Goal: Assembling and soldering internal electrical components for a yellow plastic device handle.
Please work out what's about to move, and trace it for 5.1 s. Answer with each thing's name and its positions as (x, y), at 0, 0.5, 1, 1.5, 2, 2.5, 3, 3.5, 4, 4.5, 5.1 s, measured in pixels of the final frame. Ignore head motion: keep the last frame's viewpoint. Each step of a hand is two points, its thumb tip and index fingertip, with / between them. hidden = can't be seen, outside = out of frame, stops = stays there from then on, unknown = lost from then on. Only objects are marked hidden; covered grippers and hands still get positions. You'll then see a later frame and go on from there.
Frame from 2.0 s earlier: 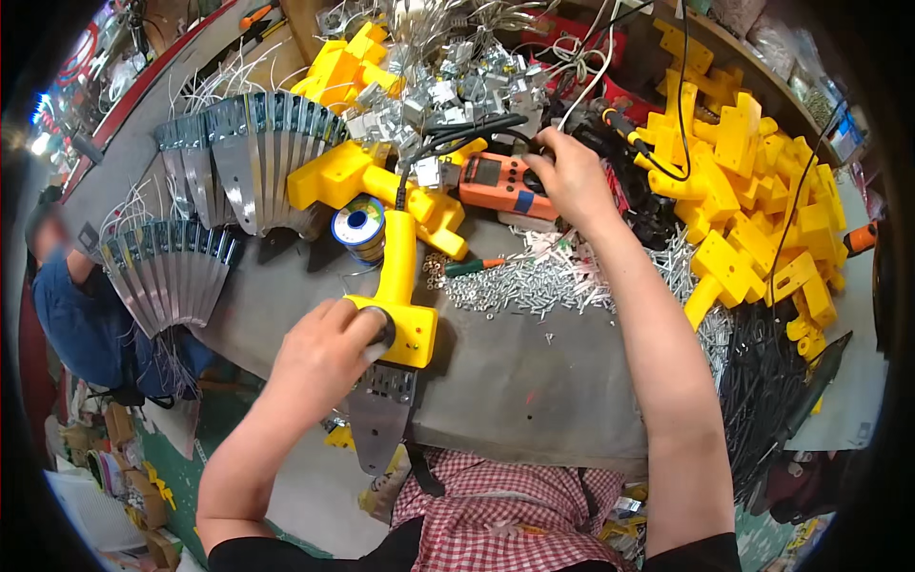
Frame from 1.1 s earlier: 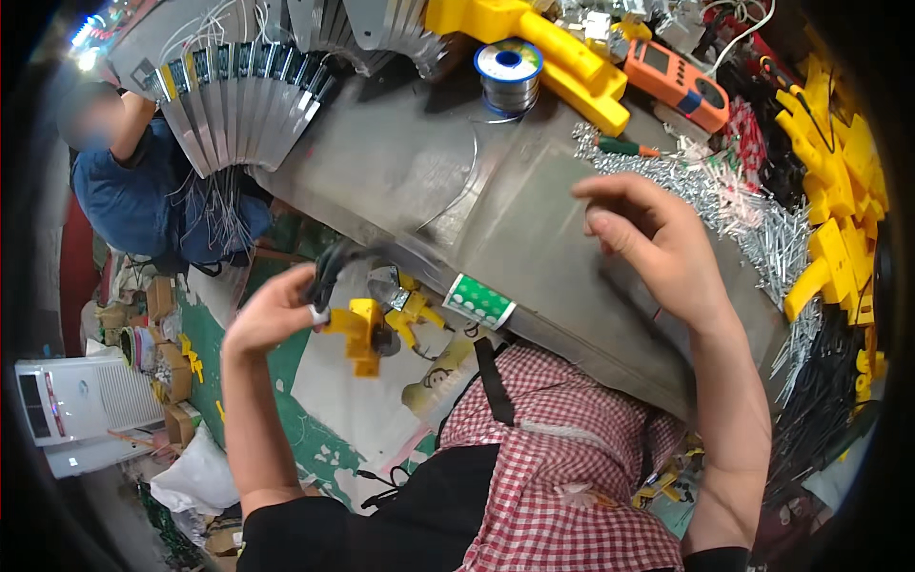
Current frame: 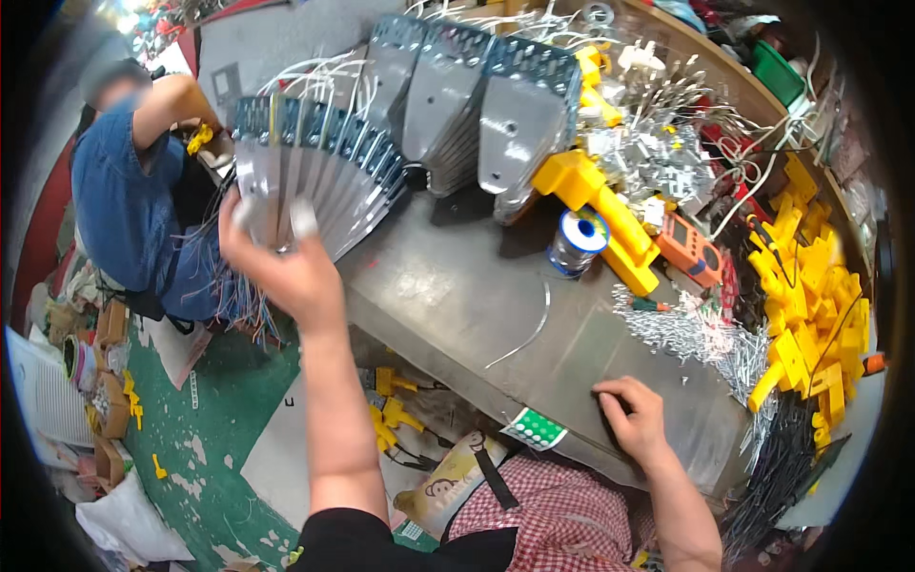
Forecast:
tapered metal heating plate with white leads: (272, 179) (518, 297) (622, 400) (645, 391) (653, 397) (643, 410) (683, 412) stops
black rectangular gasket: hidden hidden (730, 288) (691, 419) (691, 421) hidden hidden hidden hidden hidden hidden
yellow handle housing half with round center hole: (783, 360) (783, 360) (783, 360) (783, 360) (783, 360) (784, 353) (752, 416) (744, 382) (729, 349) (732, 358) (757, 369)
plain yellow handle housing half: (786, 357) (786, 357) (786, 357) (786, 357) (786, 357) (785, 349) (748, 405) (775, 411) (774, 372) stops
left hand: (304, 201)/(246, 200) (507, 326)/(509, 284) (631, 462)/(672, 420) (653, 441)/(673, 436) (663, 438)/(689, 416) (647, 460)/(683, 425) (769, 378)/(751, 409) (704, 435)/(726, 348) (714, 361)/(691, 274) (695, 373)/(720, 301) (730, 385)/(759, 310)
right hand: (601, 397)/(595, 389) (748, 322)/(749, 317) (725, 290)/(731, 280) (690, 442)/(696, 426) (687, 443)/(707, 418) (749, 377)/(773, 369) (750, 420)/(773, 397) (743, 461)/(798, 382) (734, 434)/(735, 425) (770, 375)/(778, 362) (739, 423)/(744, 408)

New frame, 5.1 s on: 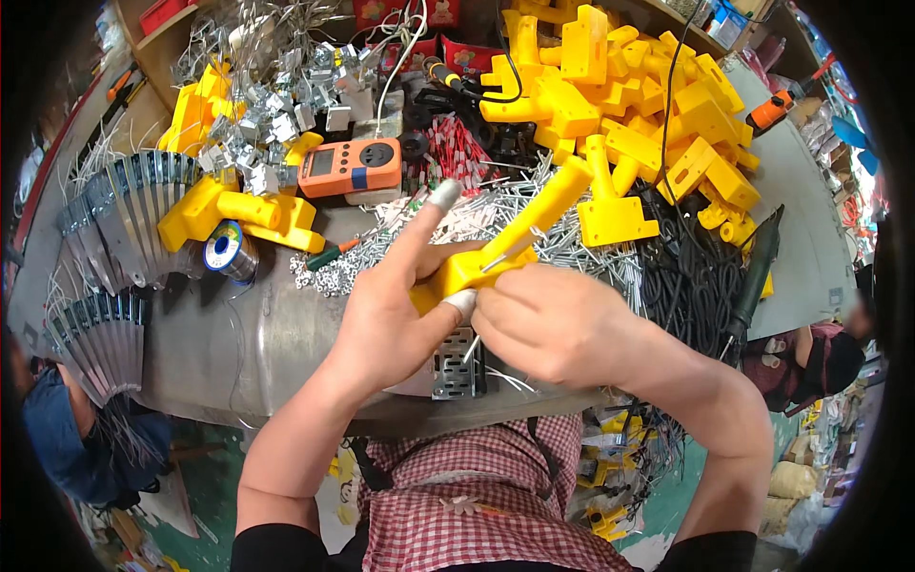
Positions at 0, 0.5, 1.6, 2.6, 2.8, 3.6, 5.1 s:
tapered metal heating plate with white leads: (422, 365) (422, 365) (422, 365) (401, 371) (401, 370) (391, 375) (385, 393)
black rectangular gasket: hidden hidden hidden (466, 386) (468, 382) (441, 388) (451, 394)
yellow handle housing half with round center hole: (479, 265) (484, 257) (542, 361) (505, 364) (504, 362) (487, 375) (488, 383)
dark green electric screwdriver: (758, 272) (758, 272) (758, 272) (758, 272) (758, 272) (781, 263) (615, 345)
long silver screw: (509, 252) (541, 231) (503, 466) hidden hidden hidden hidden
long silver screw: (476, 290) (455, 271) (476, 358) hidden hidden hidden hidden
left hand: (466, 300)/(442, 186) (455, 301)/(410, 209) (461, 450)/(452, 273) (470, 420)/(474, 316) (475, 424)/(482, 317) (463, 433)/(460, 334) (348, 327)/(337, 304)
right hand: (512, 340)/(500, 322) (584, 252)/(573, 233) (595, 373)/(578, 320) (545, 385)/(536, 338) (543, 389)/(538, 331) (756, 285)/(783, 280) (668, 327)/(645, 303)

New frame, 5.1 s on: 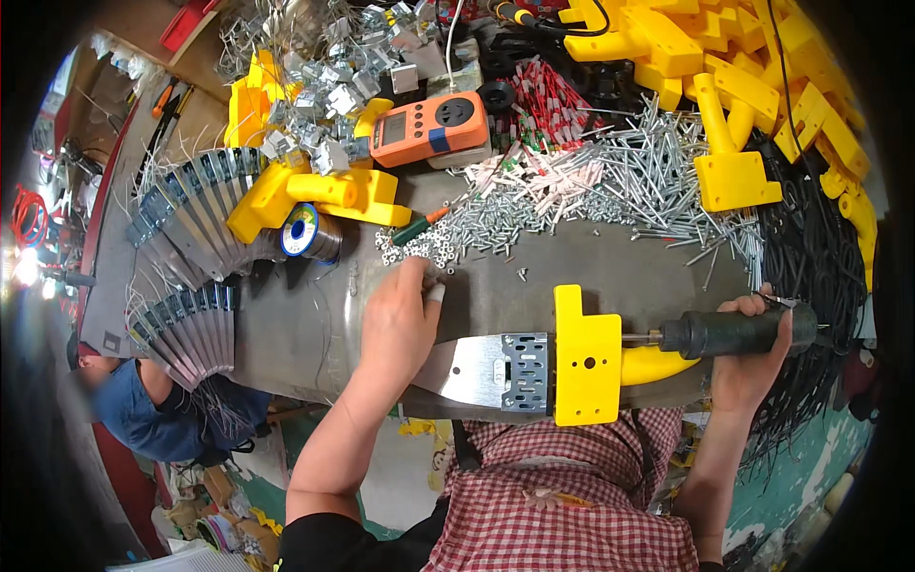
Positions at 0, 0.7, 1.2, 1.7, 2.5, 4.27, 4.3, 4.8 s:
black rectangular gasket: (552, 375) (546, 375) (544, 379) (551, 376) (537, 353) (537, 359) stops
yellow handle housing half with round center hole: (592, 365) (588, 368) (585, 368) (592, 369) (578, 353) (576, 347) stops
dark green electric screwdriver: (732, 333) (734, 338) (738, 337) (742, 336) (761, 366) (728, 379) stops
small steel nut: (430, 272) (529, 339) (532, 342) (539, 337) hidden hidden hidden hidden
small steel nut: hidden hidden hidden hidden hidden (498, 383) (510, 390) (519, 394)
left hand: (443, 299)/(430, 275) (511, 350)/(507, 344) (516, 354)/(513, 341) (522, 353)/(530, 339) (542, 365)/(522, 299) (467, 367)/(461, 364) (496, 395)/(490, 394) (505, 398)/(497, 404)
right hand: (788, 318)/(766, 284) (789, 322)/(766, 287) (798, 324)/(780, 289) (802, 321)/(781, 288) (818, 349)/(802, 312) (787, 361)/(772, 324) (787, 361)/(771, 323) (784, 362)/(768, 332)

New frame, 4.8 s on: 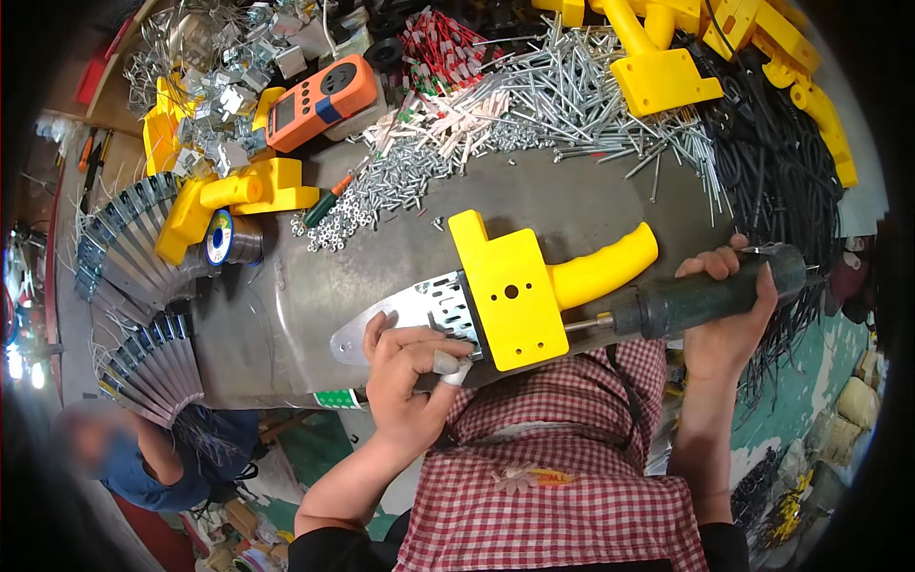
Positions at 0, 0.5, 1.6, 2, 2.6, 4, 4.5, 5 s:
dark green electric screwdriver: (703, 299) (707, 295) hidden (775, 93) stops
sheet of round green stickers: (336, 399) (336, 399) (336, 399) (336, 399) (338, 410) (349, 396) (341, 398) (319, 406)
left hand: (456, 363)/(446, 371) (460, 362)/(456, 351) (437, 371)/(416, 338) (365, 413)/(347, 398) (384, 413)/(388, 400) (346, 411)/(312, 397) (351, 407)/(294, 379) (432, 366)/(409, 296)

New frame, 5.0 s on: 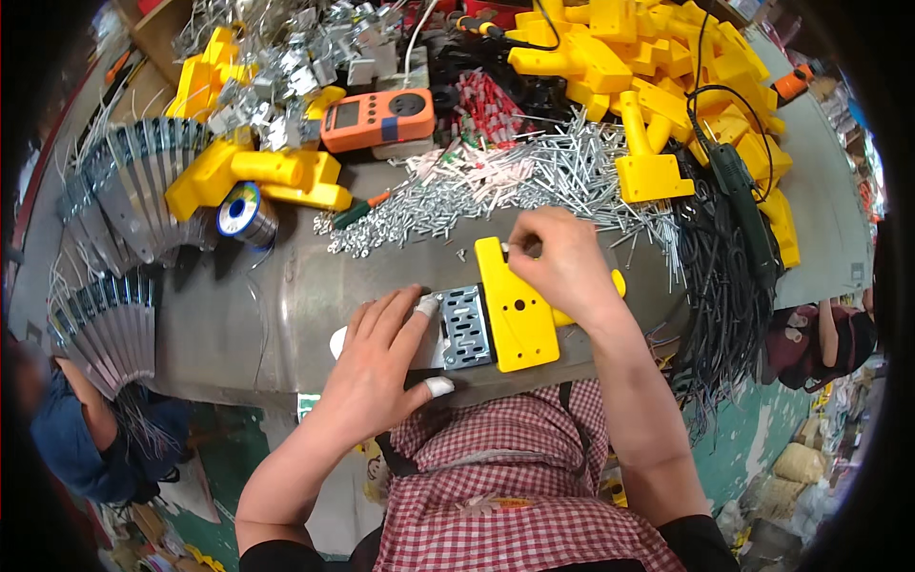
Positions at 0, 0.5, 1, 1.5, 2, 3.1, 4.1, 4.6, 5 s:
tapered metal heating plate with white leads: (417, 333) (414, 334) (389, 323) (387, 328) (397, 333) (397, 333) (386, 331) stops
black rectangular gasket: (489, 323) (478, 320) (472, 322) (467, 323) (462, 324) (462, 324) hidden hidden (458, 357)
yellow handle housing half with round center hole: (522, 309) (528, 331) (501, 322) (504, 325) (499, 323) (499, 323) (506, 323) (503, 331) (492, 341)
green indicator light with red and black leads: hidden hidden hidden hidden hidden (504, 233) (552, 256) (527, 280) (491, 304)
red indicator light with red and black leads: hidden hidden hidden hidden hidden (513, 220) (565, 213) (562, 271) (516, 314)
left hand: (427, 382)/(426, 311) (406, 359)/(424, 312) (475, 319)/(474, 295) (488, 362)/(498, 324) (423, 179)/(423, 156) (467, 224)/(486, 181) (499, 334)/(492, 308) (472, 329)/(468, 313) (457, 316)/(453, 300)
right hand: (516, 246)/(525, 247) (597, 325)/(601, 302) (529, 308)/(531, 288) (494, 237)/(489, 230) (475, 153)/(474, 144) (522, 227)/(515, 230) (539, 258)/(543, 255) (511, 284)/(522, 276) (495, 307)/(498, 299)

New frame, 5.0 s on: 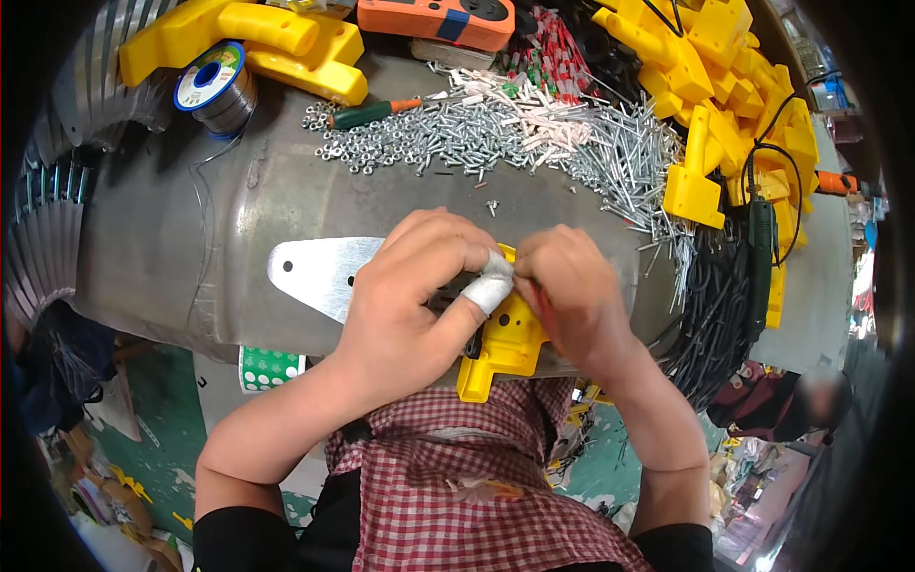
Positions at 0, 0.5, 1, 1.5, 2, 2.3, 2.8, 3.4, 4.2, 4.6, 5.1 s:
tapered metal heating plate with white leads: (369, 283) (377, 281) (377, 290) (375, 287) (372, 285) (371, 286) (371, 289) (371, 289) (375, 322) (375, 308) (390, 308)
yellow handle housing half with round center hole: (512, 326) (522, 327) (522, 332) (523, 323) (525, 311) (524, 307) (527, 315) (526, 319) (524, 360) (508, 390) (516, 386)
green indicator light with red and black leads: (526, 283) (542, 272) (538, 295) (525, 280) (541, 282) (542, 279) (541, 286) (534, 277) (482, 433) (463, 416) (467, 423)
red indicator light with red and black leads: (545, 300) (583, 285) (601, 286) (620, 288) (639, 290) (631, 304) (597, 294) (556, 284) (503, 438) (497, 425) (498, 401)
left hand: (485, 289)/(487, 268) (485, 287)/(497, 267) (501, 298)/(501, 273) (497, 298)/(499, 275) (488, 291)/(485, 270) (494, 292)/(490, 270) (492, 292)/(492, 272) (495, 297)/(491, 277) (487, 370)/(496, 294) (477, 417)/(483, 372) (499, 423)/(501, 386)
right hand: (519, 283)/(530, 277) (535, 283)/(541, 265) (545, 296)/(549, 278) (542, 293)/(539, 274) (568, 288)/(560, 268) (562, 279)/(558, 259) (564, 290)/(564, 271) (547, 284)/(551, 268) (608, 398)/(605, 352) (577, 441)/(577, 403) (573, 447)/(579, 401)

